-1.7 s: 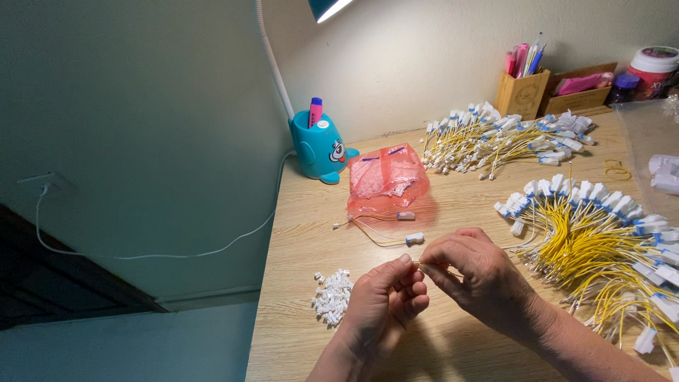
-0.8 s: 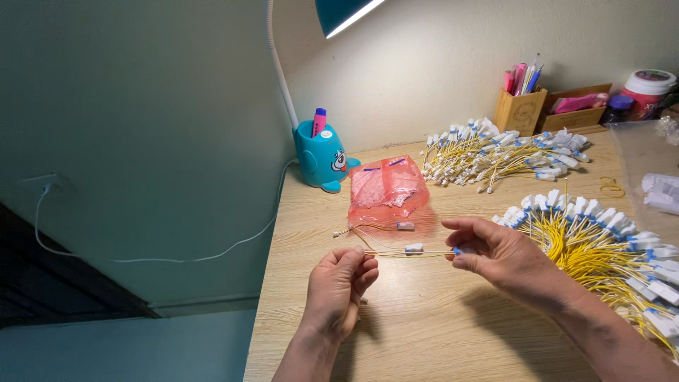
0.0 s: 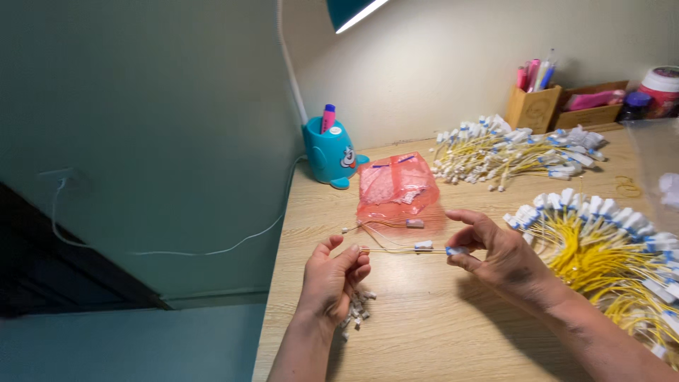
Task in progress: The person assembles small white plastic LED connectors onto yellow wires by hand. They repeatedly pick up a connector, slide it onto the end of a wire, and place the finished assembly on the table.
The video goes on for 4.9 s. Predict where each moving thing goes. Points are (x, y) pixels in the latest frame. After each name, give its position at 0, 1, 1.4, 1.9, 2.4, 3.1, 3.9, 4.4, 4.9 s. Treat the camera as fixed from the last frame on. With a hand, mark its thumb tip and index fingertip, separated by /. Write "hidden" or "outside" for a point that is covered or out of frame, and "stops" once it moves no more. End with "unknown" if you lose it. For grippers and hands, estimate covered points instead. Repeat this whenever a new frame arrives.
yellow and white wire with plug: (416, 251) (403, 237) stops
yellow and white wire with plug: hidden hidden hidden hidden hidden (445, 267) (455, 270) (433, 291) (435, 285)
left hand: (357, 246)/(340, 241) (337, 238)/(332, 226) (357, 241)/(355, 228) (371, 248)/(373, 235) (379, 252)/(380, 240) (419, 263)/(422, 253) (429, 298)/(431, 296) (397, 260)/(447, 284) (439, 284)/(442, 283)
right hand: (452, 260)/(450, 215) (427, 239)/(423, 215) (538, 220)/(531, 212) (525, 235)/(543, 241) (549, 235)/(549, 246) (444, 260)/(444, 256) (477, 234)/(473, 239) (448, 263)/(446, 257) (437, 259)/(440, 262)

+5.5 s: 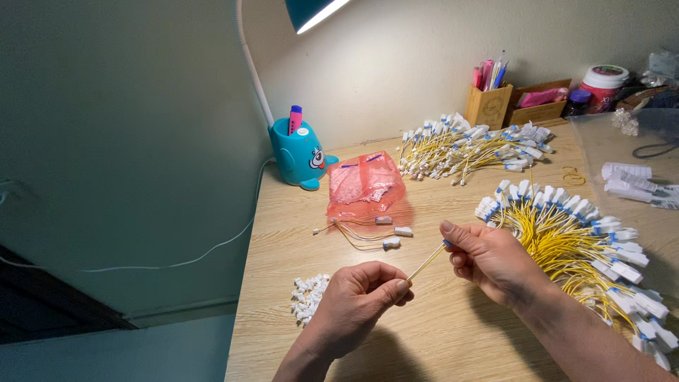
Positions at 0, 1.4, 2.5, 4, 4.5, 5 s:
yellow and white wire with plug: (425, 263) (417, 290) (417, 299) (415, 288) stops
left hand: (407, 284)/(410, 287) (381, 304)/(386, 305) (384, 293)/(385, 302) (369, 267)/(368, 264) (373, 268)/(377, 262) (372, 263)/(376, 269)
right hand: (442, 227)/(451, 239) (429, 264)/(418, 254) (406, 295)/(402, 280) (394, 279)/(395, 288) (396, 273)/(395, 283) (397, 272)/(395, 282)

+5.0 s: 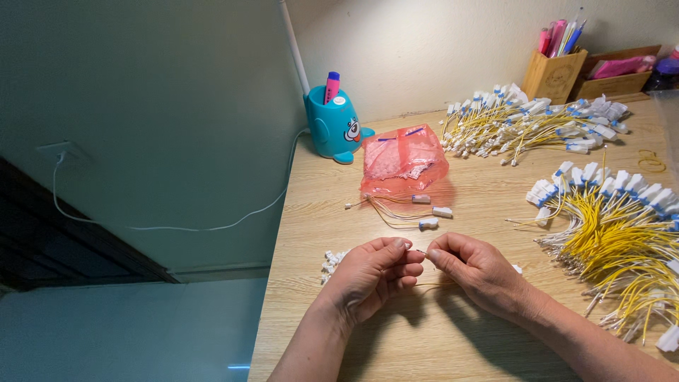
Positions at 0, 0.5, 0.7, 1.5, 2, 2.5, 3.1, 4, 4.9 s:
yellow and white wire with plug: (452, 267) (454, 267) (454, 266) (455, 266) (460, 262) (454, 255) (454, 252) (456, 254) (464, 250)
small white plastic connector: (407, 245) (415, 248) (415, 248) (419, 252) (424, 253) (420, 250) (414, 246) (427, 251) (430, 252)
left hand: (406, 242)/(410, 249) (411, 245)/(415, 251) (411, 244)/(415, 250) (417, 247)/(423, 259) (423, 250)/(428, 263) (419, 245)/(421, 255) (413, 243)/(417, 253) (426, 249)/(430, 256) (427, 249)/(428, 257)
right hand: (431, 254)/(428, 264) (430, 252)/(433, 266) (430, 252)/(436, 268) (436, 254)/(440, 268) (433, 256)/(439, 265) (432, 258)/(435, 244) (433, 290)/(431, 284) (442, 260)/(443, 261) (448, 253)/(447, 258)

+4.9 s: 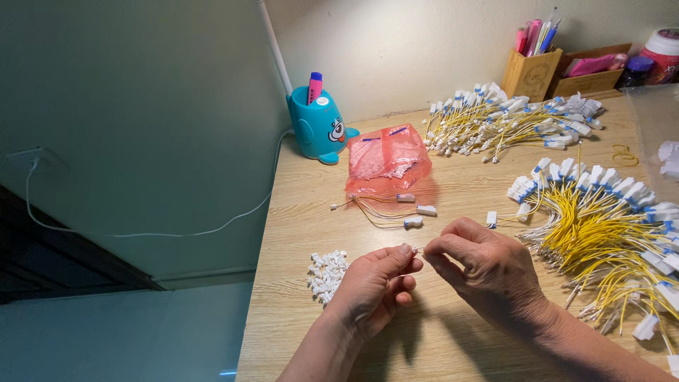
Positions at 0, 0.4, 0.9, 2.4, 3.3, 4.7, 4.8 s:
yellow and white wire with plug: (447, 247) (448, 247) (447, 247) (442, 243) (443, 240) (447, 233) (447, 232)

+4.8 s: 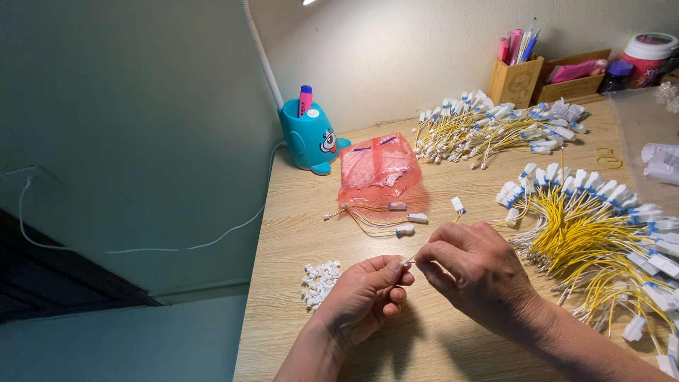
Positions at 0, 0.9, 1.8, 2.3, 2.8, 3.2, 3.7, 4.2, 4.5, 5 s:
yellow and white wire with plug: (437, 240) (435, 237) (439, 235) (439, 233) (433, 231) (434, 251) (418, 251) (422, 232) stops
small white plastic connector: (404, 263) (408, 266) (408, 264) (408, 262) (409, 266) (405, 262) (399, 259) (389, 234) (398, 243) (397, 246)
left hand: (403, 261)/(406, 268) (406, 265)/(406, 269) (407, 262)/(406, 268) (408, 259)/(407, 269) (409, 262)/(407, 274) (405, 261)/(406, 266) (398, 257)/(400, 266) (383, 233)/(393, 242) (393, 243)/(400, 249) (394, 245)/(400, 249)
right hand: (418, 260)/(426, 265) (420, 261)/(424, 270) (418, 261)/(428, 271) (419, 259)/(422, 266) (418, 260)/(426, 270) (417, 264)/(415, 263) (418, 260)/(420, 263) (411, 240)/(417, 250) (417, 246)/(423, 257) (418, 254)/(424, 265)

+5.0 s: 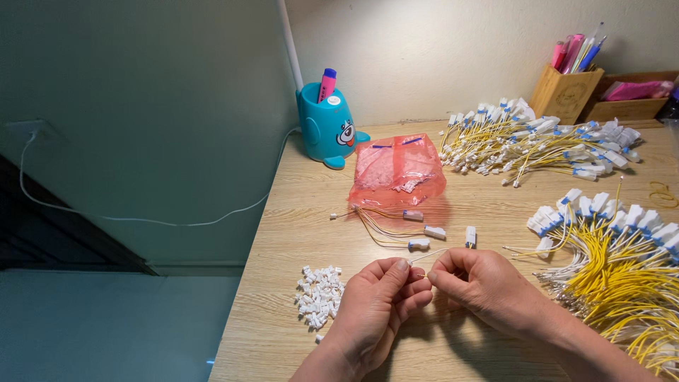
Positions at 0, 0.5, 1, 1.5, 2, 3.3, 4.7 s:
yellow and white wire with plug: (435, 253) (433, 260) (442, 262) (445, 264) (453, 271) (454, 274) (418, 255)
small white plastic connector: (408, 263) (410, 267) (415, 272) (416, 274) (421, 278) (421, 278) (356, 246)
left hand: (404, 261)/(410, 267) (407, 264)/(411, 273) (412, 269)/(416, 280) (413, 271)/(418, 282) (419, 273)/(420, 283) (422, 273)/(424, 288) (354, 244)/(359, 237)
right hand: (430, 275)/(435, 289) (430, 274)/(433, 284) (436, 278)/(438, 286) (439, 279)/(441, 287) (444, 284)/(445, 290) (428, 279)/(432, 290) (463, 267)/(447, 239)

